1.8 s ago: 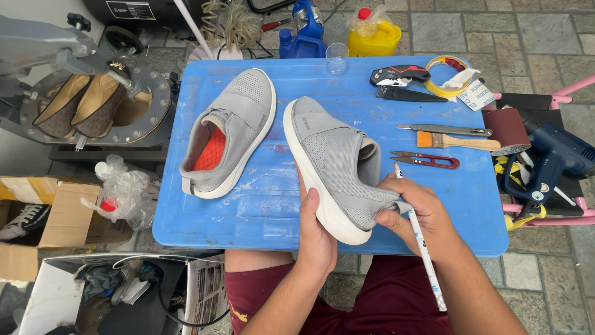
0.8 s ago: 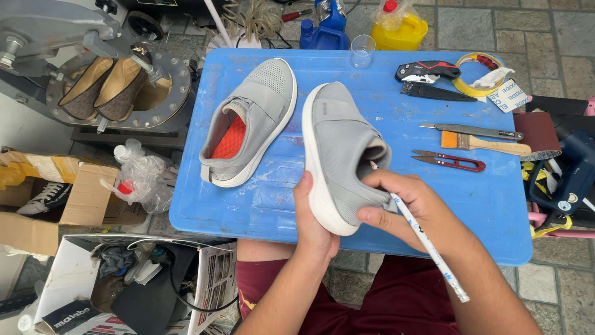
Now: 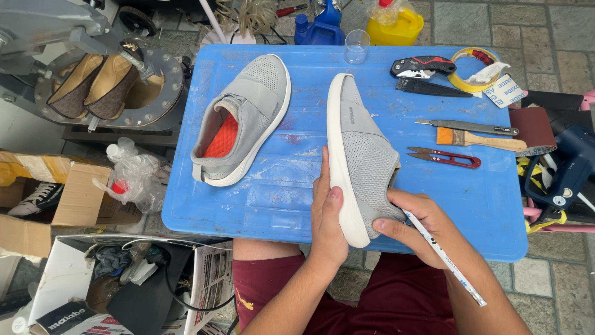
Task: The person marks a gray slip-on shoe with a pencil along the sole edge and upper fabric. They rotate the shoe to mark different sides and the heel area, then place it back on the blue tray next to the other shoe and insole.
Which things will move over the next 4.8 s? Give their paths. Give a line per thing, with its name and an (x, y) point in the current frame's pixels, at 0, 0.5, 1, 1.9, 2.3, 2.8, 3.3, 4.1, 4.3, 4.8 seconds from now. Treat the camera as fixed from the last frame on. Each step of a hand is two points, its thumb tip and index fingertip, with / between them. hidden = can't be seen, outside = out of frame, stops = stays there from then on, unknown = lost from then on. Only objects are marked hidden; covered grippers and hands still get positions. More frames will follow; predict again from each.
gray slip-on shoe upper: (367, 158) (346, 151) (351, 157) (356, 134) (353, 135) (348, 136) (352, 138) (353, 138) (352, 138) (341, 144)
white shoe sole: (337, 163) (312, 165) (378, 171) (392, 132) (389, 132) (382, 134) (388, 138) (387, 140) (387, 138) (373, 140)
white patterned pencil: (443, 255) (385, 245) (399, 232) (412, 241) (415, 239) (411, 236) (421, 223) (418, 216) (414, 233) (399, 243)
left hand: (334, 187)/(325, 151) (303, 182)/(332, 170) (311, 202)/(343, 188) (356, 229)/(347, 200) (359, 229)/(349, 191) (361, 235)/(348, 194) (375, 240)/(371, 200) (376, 241)/(375, 204) (369, 243)/(350, 202) (351, 202)/(353, 191)
right hand: (377, 226)/(368, 208) (362, 229)/(361, 201) (392, 196)/(386, 190) (390, 194)/(399, 187) (393, 194)/(396, 188) (389, 192)/(395, 187) (389, 190)/(391, 182) (388, 192)/(389, 182) (386, 204)/(393, 186) (378, 204)/(387, 191)

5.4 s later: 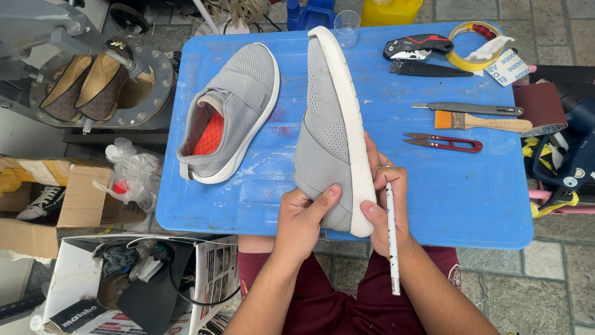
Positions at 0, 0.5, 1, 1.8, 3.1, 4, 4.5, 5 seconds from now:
gray slip-on shoe upper: (324, 138) (329, 140) (333, 139) (322, 143) (291, 158) (286, 159) (309, 160) (321, 163)
white shoe sole: (357, 133) (362, 132) (364, 131) (352, 133) (406, 133) (131, 122) (193, 109) (217, 105)
gray slip-on shoe upper: (227, 112) (227, 112) (227, 112) (227, 112) (227, 112) (213, 116) (225, 120) (225, 120)
white shoe sole: (253, 131) (253, 131) (253, 131) (253, 131) (253, 131) (237, 125) (239, 131) (239, 131)
white patterned pencil: (392, 236) (385, 232) (392, 219) (376, 210) (448, 215) (220, 195) (312, 214) (327, 248)
left hand: (335, 191)/(342, 182) (345, 203)/(348, 194) (354, 222)/(347, 186) (365, 226)/(344, 195) (293, 212)/(273, 199) (121, 184)/(112, 159) (182, 162)/(166, 137) (210, 161)/(195, 131)
right hand: (365, 199)/(375, 185) (362, 199)/(378, 185) (371, 205)/(385, 174) (360, 184)/(371, 175) (412, 183)/(407, 180) (226, 191)/(224, 167) (303, 196)/(316, 168) (308, 245)/(336, 225)

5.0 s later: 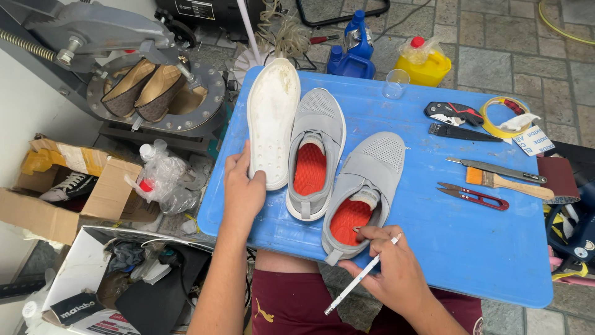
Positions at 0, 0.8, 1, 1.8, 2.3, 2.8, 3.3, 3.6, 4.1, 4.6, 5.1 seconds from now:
gray slip-on shoe upper: (365, 194) (247, 139) (252, 139) (257, 139) stops
white shoe sole: (272, 124) (265, 142) (267, 137) (277, 153) stops
gray slip-on shoe upper: (315, 152) (315, 152) (315, 152) (303, 150) (368, 200) (403, 205) (383, 181) (374, 190) (378, 249) (370, 311) (380, 299)
white shoe sole: (337, 165) (337, 165) (337, 165) (325, 164) (388, 236) (406, 243) (373, 222) (441, 206) (390, 194) stops
white patterned pencil: (363, 274) (264, 202) (267, 202) (401, 216) (495, 213) (511, 248) (473, 228) (474, 243) (481, 301) (437, 303) (477, 321)
left hand: (257, 173)/(248, 143) (254, 202)/(206, 159) (257, 193)/(215, 165) (322, 216)/(294, 185) (309, 267)/(288, 232) (362, 242)/(347, 210) (343, 196)/(331, 188) (327, 195)/(313, 180) (344, 311)/(315, 296) (398, 296)/(387, 243) (373, 292)/(370, 263)
right hand: (343, 269)/(375, 254) (255, 184)/(256, 173) (261, 182)/(258, 173) (382, 177)/(384, 181) (471, 172)/(435, 169) (482, 198)/(455, 194) (461, 196)/(455, 204) (469, 205)/(488, 213) (436, 251)/(463, 249) (391, 274)/(416, 273) (433, 273)/(420, 256)

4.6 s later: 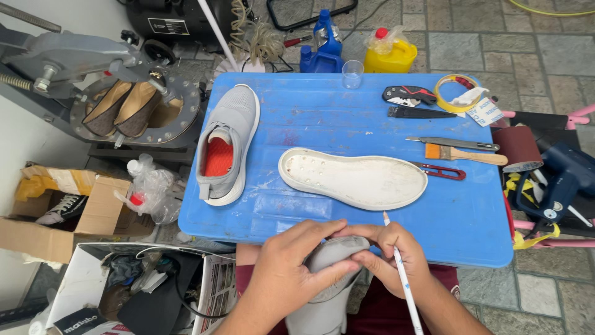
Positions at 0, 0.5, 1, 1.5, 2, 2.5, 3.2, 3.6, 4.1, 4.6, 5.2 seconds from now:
gray slip-on shoe upper: (327, 284) (343, 274) (343, 274) (345, 274) (345, 275) (346, 275) (346, 275) (346, 275) (358, 281) (365, 286) (367, 288)
white patterned pencil: (403, 274) (438, 286) (446, 290) (416, 305) (416, 304) (416, 303) (421, 304) (437, 304) (461, 276) (464, 275) (455, 284)
left hand: (356, 268)/(343, 221) (342, 270)/(339, 245) (346, 272)/(342, 244) (352, 273)/(346, 244) (353, 274)/(348, 243) (353, 274)/(348, 243) (353, 274)/(347, 243) (353, 275)/(347, 244) (365, 304)/(347, 260) (378, 313)/(375, 255) (376, 316)/(382, 260)
right hand: (359, 252)/(382, 249) (396, 246)/(384, 232) (384, 268)/(379, 256) (367, 273)/(372, 265) (364, 271)/(367, 264) (365, 269)/(370, 260) (368, 271)/(372, 260) (376, 269)/(380, 260) (401, 263)/(391, 257) (403, 275)/(394, 274) (392, 280)/(383, 275)

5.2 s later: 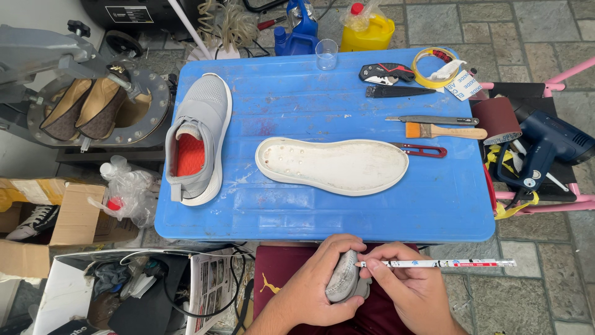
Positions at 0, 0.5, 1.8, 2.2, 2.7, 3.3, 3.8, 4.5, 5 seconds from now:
gray slip-on shoe upper: (347, 276) (345, 276) (333, 279) (322, 279) (324, 279) (324, 278) (323, 278) (320, 269) (320, 269)
white patterned pencil: (435, 263) (436, 271) (415, 263) (402, 263) (402, 267) (402, 271) (403, 279) (410, 264) (405, 262)
left hand: (359, 302)/(362, 246) (358, 301)/(360, 244) (350, 297)/(329, 244) (332, 321)/(323, 250) (335, 322)/(327, 252) (335, 324)/(326, 254) (337, 323)/(324, 257) (337, 297)/(318, 243) (338, 298)/(319, 244)
right hand: (375, 265)/(365, 261) (374, 268)/(367, 264) (360, 271)/(355, 264) (350, 274)/(345, 269) (348, 272)/(342, 266) (348, 278)/(344, 272) (346, 287)/(342, 281) (349, 266)/(342, 258) (346, 265)/(339, 257)

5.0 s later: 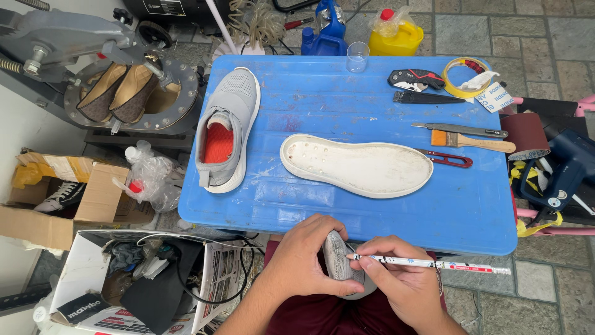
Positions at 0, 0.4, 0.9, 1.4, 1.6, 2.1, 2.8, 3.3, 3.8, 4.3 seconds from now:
gray slip-on shoe upper: (342, 263) (341, 263) (340, 263) (341, 263) (341, 263) (341, 263) (341, 263) (343, 278) (345, 276) (346, 270)
white patterned pencil: (429, 263) (429, 273) (430, 288) (432, 289) (434, 287) (432, 292) (431, 294) (439, 273) (431, 273) (439, 281)
left hand: (359, 292)/(342, 239) (360, 292)/(341, 239) (358, 287)/(341, 239) (357, 286)/(343, 239) (359, 288)/(342, 239) (358, 285)/(342, 239) (356, 286)/(345, 232) (327, 288)/(363, 240) (341, 277)/(368, 240) (348, 254)/(357, 231)
right hand: (367, 262)/(361, 254) (367, 268)/(360, 259) (363, 271)/(360, 262) (365, 270)/(362, 262) (366, 267)/(363, 258) (366, 271)/(363, 262) (362, 276)/(360, 268) (377, 264)/(371, 256) (367, 263)/(361, 254) (395, 248)/(382, 236)

